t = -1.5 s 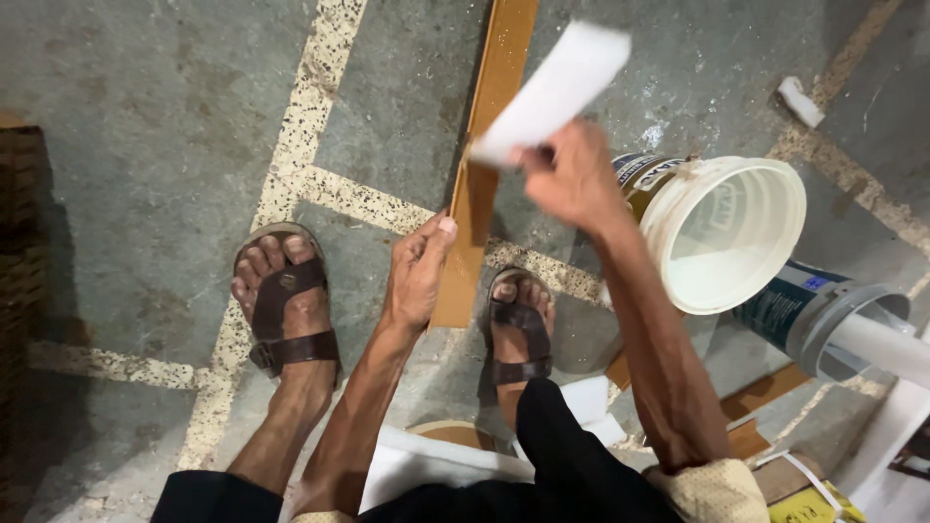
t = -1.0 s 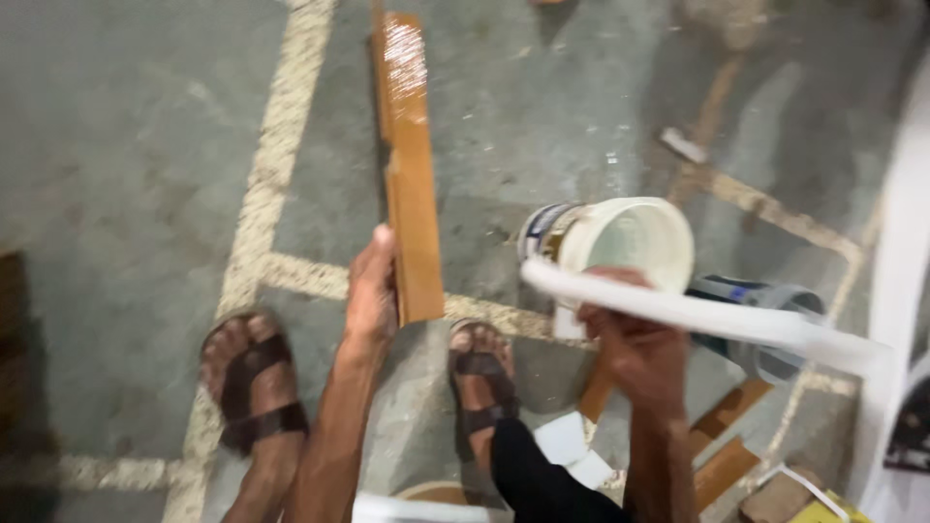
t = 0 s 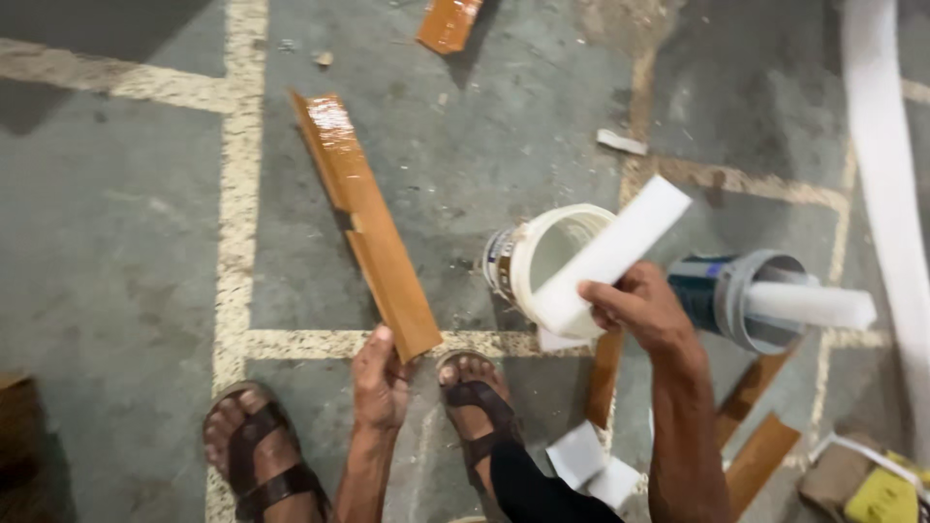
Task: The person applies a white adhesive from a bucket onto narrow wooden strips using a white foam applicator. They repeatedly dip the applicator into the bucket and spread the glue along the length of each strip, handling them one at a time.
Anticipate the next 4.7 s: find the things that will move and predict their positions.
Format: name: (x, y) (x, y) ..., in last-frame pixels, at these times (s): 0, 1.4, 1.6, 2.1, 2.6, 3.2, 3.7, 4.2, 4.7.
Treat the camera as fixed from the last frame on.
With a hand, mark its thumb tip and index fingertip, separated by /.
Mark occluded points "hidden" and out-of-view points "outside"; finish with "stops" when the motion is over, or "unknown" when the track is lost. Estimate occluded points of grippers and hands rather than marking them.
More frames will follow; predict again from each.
white foam applicator strip: (610, 254) (414, 295) (448, 356) (412, 307) (388, 224) (434, 305) (475, 362) (682, 257) (581, 254)
notched brown L-shaped strip: (365, 224) (356, 232) (349, 223) (344, 226) (334, 223) (341, 230) (328, 232) (353, 363) (340, 323)
left hand: (382, 330)/(402, 321) (366, 346)/(385, 330) (356, 339)/(378, 325) (360, 335)/(368, 313) (352, 334)/(356, 305) (359, 337)/(358, 306) (346, 341)/(339, 303) (192, 405)/(260, 383) (201, 390)/(249, 369)
right hand: (584, 285)/(591, 294) (407, 327)/(394, 314) (430, 378)/(413, 358) (407, 322)/(384, 310) (391, 244)/(374, 232) (421, 324)/(390, 307) (448, 381)/(431, 371) (618, 281)/(633, 262) (547, 270)/(548, 249)

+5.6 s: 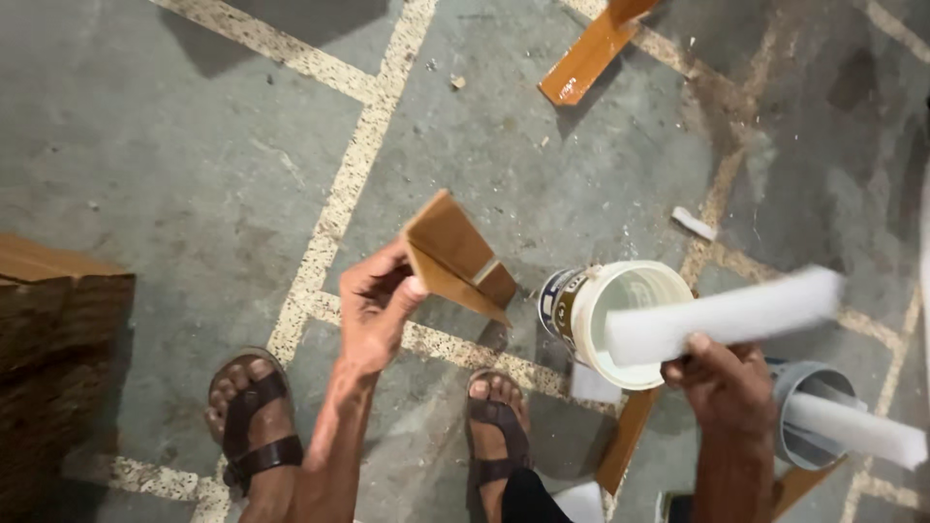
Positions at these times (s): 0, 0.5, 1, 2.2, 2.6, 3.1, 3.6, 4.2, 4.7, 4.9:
white foam applicator strip: (722, 317) (572, 370) (655, 380) (572, 307) (576, 251) (408, 129) (393, 114) (399, 113) (425, 151) (435, 188)
notched brown L-shaped strip: (465, 266) (486, 269) (496, 271) (468, 209) (430, 245) (429, 270) stops
left hand: (425, 281)/(424, 238) (463, 287)/(464, 231) (471, 283)/(476, 230) (465, 274)/(475, 251) (417, 283)/(454, 277) (424, 318)/(429, 290) (431, 328)/(444, 312) stops
right hand: (699, 344)/(693, 342) (530, 323)/(541, 297) (574, 318)/(588, 292) (526, 308)/(534, 302) (524, 266)/(525, 254) (411, 151)/(400, 143) (401, 136)/(397, 125) (420, 143)/(406, 131) (445, 187)/(423, 174) (448, 214)/(425, 207)

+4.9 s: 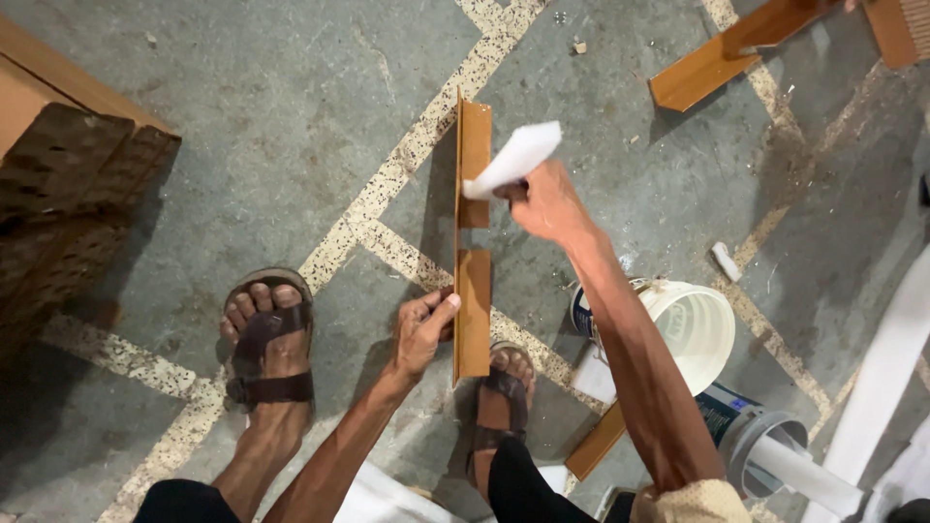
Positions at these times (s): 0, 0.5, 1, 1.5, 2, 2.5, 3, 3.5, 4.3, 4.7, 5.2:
white foam applicator strip: (513, 160) (581, 135) (545, 91) (543, 198) (511, 200) (502, 262) (547, 313) (510, 259) (688, 281) (754, 328) (717, 332)
notched brown L-shaped strip: (468, 238) (467, 240) (468, 238) (468, 237) (469, 234) (469, 225) (473, 225) (473, 225) (471, 215) (478, 199) (482, 197)
left hand: (454, 298)/(469, 292) (452, 301)/(464, 291) (455, 302)/(466, 290) (453, 297)/(465, 290) (454, 298)/(463, 289) (459, 288)/(470, 283) (458, 287)/(467, 279) (459, 287)/(468, 277) (452, 279)/(465, 280) (461, 259)/(468, 246) (481, 242)/(490, 223)
right hand: (516, 191)/(495, 176) (538, 162)/(534, 157) (530, 132)/(520, 121) (529, 228)/(514, 217) (515, 224)/(497, 214) (504, 270)/(491, 250) (531, 327)/(514, 314) (519, 259)/(510, 235) (614, 280)/(624, 253) (711, 321)/(723, 317) (687, 341)/(689, 337)

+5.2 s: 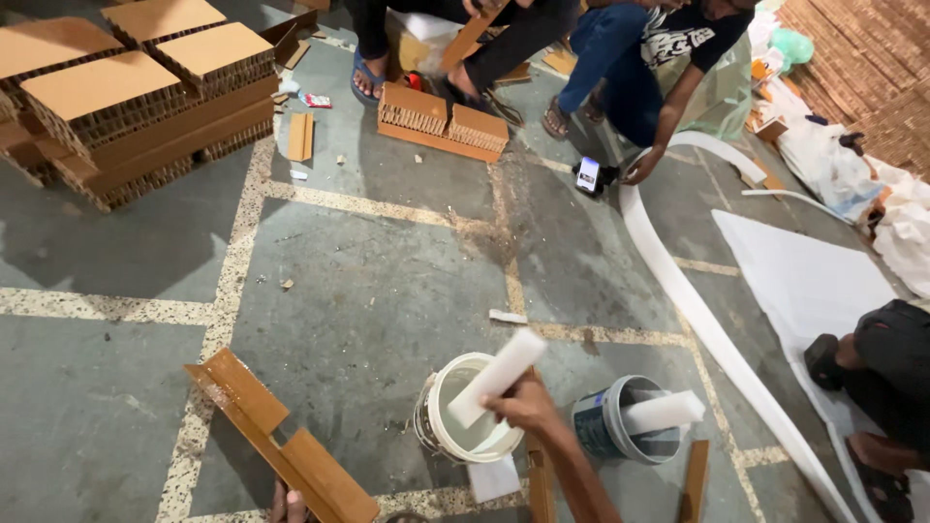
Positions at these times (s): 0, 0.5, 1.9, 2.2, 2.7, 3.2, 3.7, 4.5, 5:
white foam applicator strip: (497, 376) (490, 397) (406, 434) (394, 439) (354, 434) (346, 417) (316, 429) (395, 445) (345, 445)
notched brown L-shaped strip: (279, 440) (293, 424) (295, 438) (301, 452) (290, 443) stops
left hand: (304, 475)/(307, 451) (290, 480)/(315, 455) (307, 498)/(328, 490) (313, 501)/(332, 494) (311, 517)/(329, 503) (315, 519)/(331, 506) (316, 520)/(331, 506) (318, 519)/(335, 508) (316, 511)/(336, 508)
right hand: (484, 402)/(489, 395) (486, 411)/(487, 416) (386, 466)/(391, 456) (377, 471)/(379, 458) (333, 466)/(331, 450) (326, 441)/(325, 424) (316, 444)/(302, 440) (378, 471)/(362, 469) (349, 461)/(330, 461)

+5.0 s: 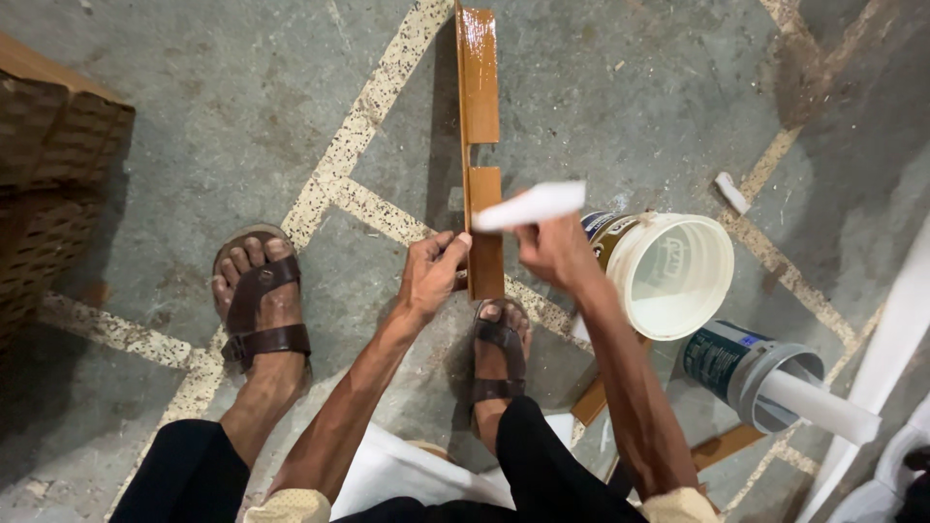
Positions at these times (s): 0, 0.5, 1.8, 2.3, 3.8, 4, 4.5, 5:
white foam applicator strip: (530, 206) (568, 277) (590, 291) (522, 328) (762, 407) (804, 468) (699, 335) (754, 362)
notched brown L-shaped strip: (478, 154) (481, 158) (481, 154) (484, 156) (762, 82) (897, 15) outside outside
notched brown L-shaped strip: (593, 398) (593, 398) (593, 398) (593, 398) (593, 398) (593, 398) (593, 398) (759, 383)
left hand: (464, 237)/(477, 246) (467, 237)/(480, 243) (463, 235)/(474, 226) (470, 236)/(465, 214) (536, 155)/(540, 120) (620, 65)/(612, 65) (530, 187)/(531, 194) (503, 173)/(502, 174)
right hand: (522, 223)/(508, 209) (532, 270)/(525, 247) (553, 285)/(537, 266) (510, 328)/(502, 303) (710, 356)/(734, 342) (774, 407)/(790, 401) (685, 336)/(734, 339) (735, 355)/(803, 374)

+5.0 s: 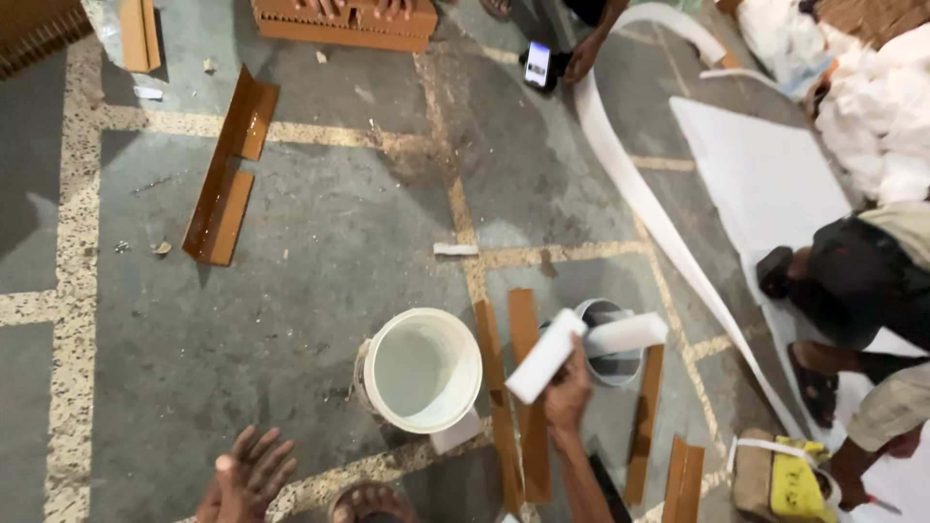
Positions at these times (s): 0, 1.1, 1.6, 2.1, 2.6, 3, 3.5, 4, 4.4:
white foam applicator strip: (546, 356) (327, 448) (312, 473) (292, 456) (420, 441) (473, 354) (443, 369) (411, 367) (474, 334)
notched brown L-shaped strip: (529, 395) (248, 495) (189, 514) (161, 474) (180, 397) (181, 494) (255, 455) (282, 453) (315, 458)
left hand: (222, 455)/(247, 435) (268, 507)/(284, 466) (211, 485)/(229, 435) (213, 498)/(231, 442) (204, 482)/(239, 441) outside/(259, 497) outside outside outside
right hand: (533, 364)/(576, 331) (297, 511)/(379, 394) outside/(353, 401) (300, 512)/(360, 374) (417, 421)/(435, 362) (473, 383)/(481, 369) (426, 371)/(433, 366) (406, 392)/(407, 368) (468, 354)/(468, 361)

